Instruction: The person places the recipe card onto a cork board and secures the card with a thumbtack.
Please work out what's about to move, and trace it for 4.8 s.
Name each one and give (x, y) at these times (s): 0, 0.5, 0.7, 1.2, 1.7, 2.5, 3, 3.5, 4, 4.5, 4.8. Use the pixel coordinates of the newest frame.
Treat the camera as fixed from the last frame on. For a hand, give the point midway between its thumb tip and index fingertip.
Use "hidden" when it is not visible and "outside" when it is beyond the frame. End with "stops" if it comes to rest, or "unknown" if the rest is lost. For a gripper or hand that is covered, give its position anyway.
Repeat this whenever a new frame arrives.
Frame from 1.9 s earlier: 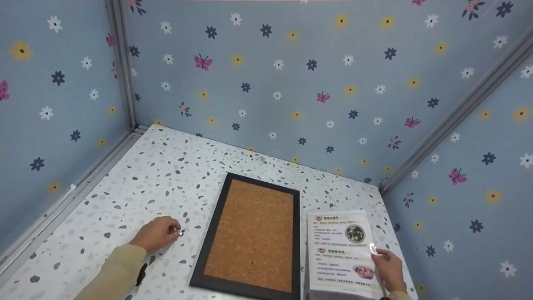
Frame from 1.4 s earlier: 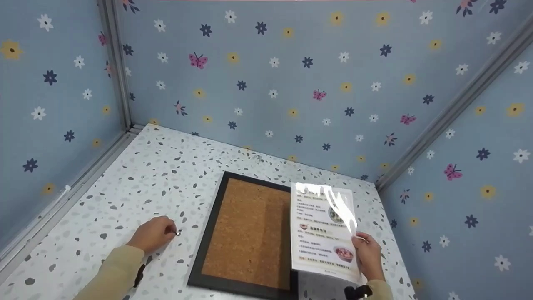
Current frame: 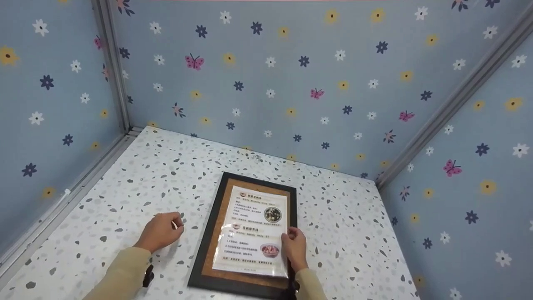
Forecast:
metal thumbtack: (181, 222) (194, 226) (199, 230) (203, 233) (215, 241) (221, 236) stops
left hand: (176, 223) (189, 225) (190, 228) (199, 230) (208, 241) (215, 236) (219, 234) (218, 235) (218, 236) (218, 237) (217, 233)
right hand: (281, 227) (276, 233) (277, 233) (259, 236) stops

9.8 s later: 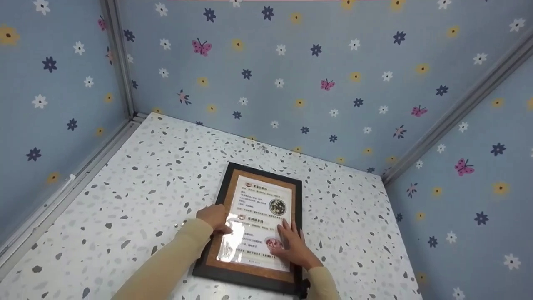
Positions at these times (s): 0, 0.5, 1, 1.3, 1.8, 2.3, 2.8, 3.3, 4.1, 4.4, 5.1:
metal thumbtack: (183, 223) (183, 222) (183, 222) (183, 221) (195, 216) (210, 210) (220, 204) (228, 195) (236, 183) stops
left hand: (219, 226) (214, 225) (179, 218) (177, 220) (189, 212) (206, 207) (215, 202) (224, 191) (232, 179) stops

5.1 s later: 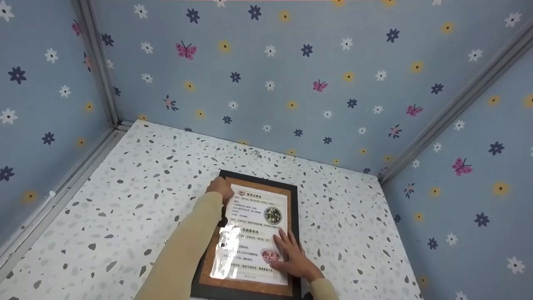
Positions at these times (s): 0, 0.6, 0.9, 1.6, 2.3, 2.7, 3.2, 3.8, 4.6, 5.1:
metal thumbtack: hidden (165, 241) (165, 241) (165, 241) (165, 241) (165, 241) (165, 241) (167, 239) (210, 233) (258, 242)
left hand: (224, 189) (223, 189) (224, 190) (224, 190) (223, 185) (217, 187) (163, 225) (160, 237) (205, 231) (253, 240)

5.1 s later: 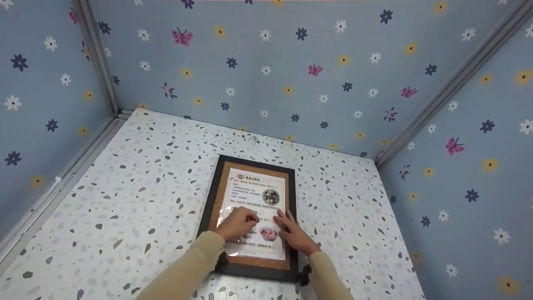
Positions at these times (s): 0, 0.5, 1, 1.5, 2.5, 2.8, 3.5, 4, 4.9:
metal thumbtack: (257, 222) (276, 232) (278, 231) (279, 231) hidden hidden hidden hidden hidden
left hand: (251, 219) (270, 231) (270, 229) (269, 229) (270, 227) (270, 228) (269, 226) (271, 225) (189, 207)

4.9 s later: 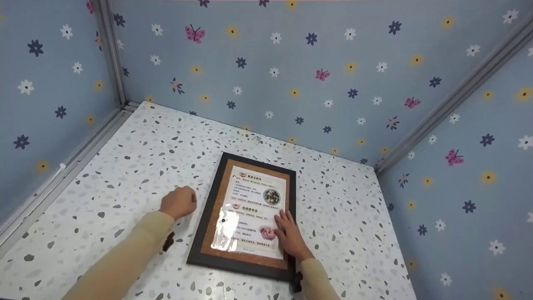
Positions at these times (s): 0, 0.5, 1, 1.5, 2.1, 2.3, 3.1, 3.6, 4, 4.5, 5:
metal thumbtack: hidden (182, 201) (186, 203) (219, 189) (243, 187) (247, 188) (266, 183) (277, 180) stops
left hand: (191, 201) (174, 198) (178, 199) (215, 188) (239, 184) (242, 184) unknown

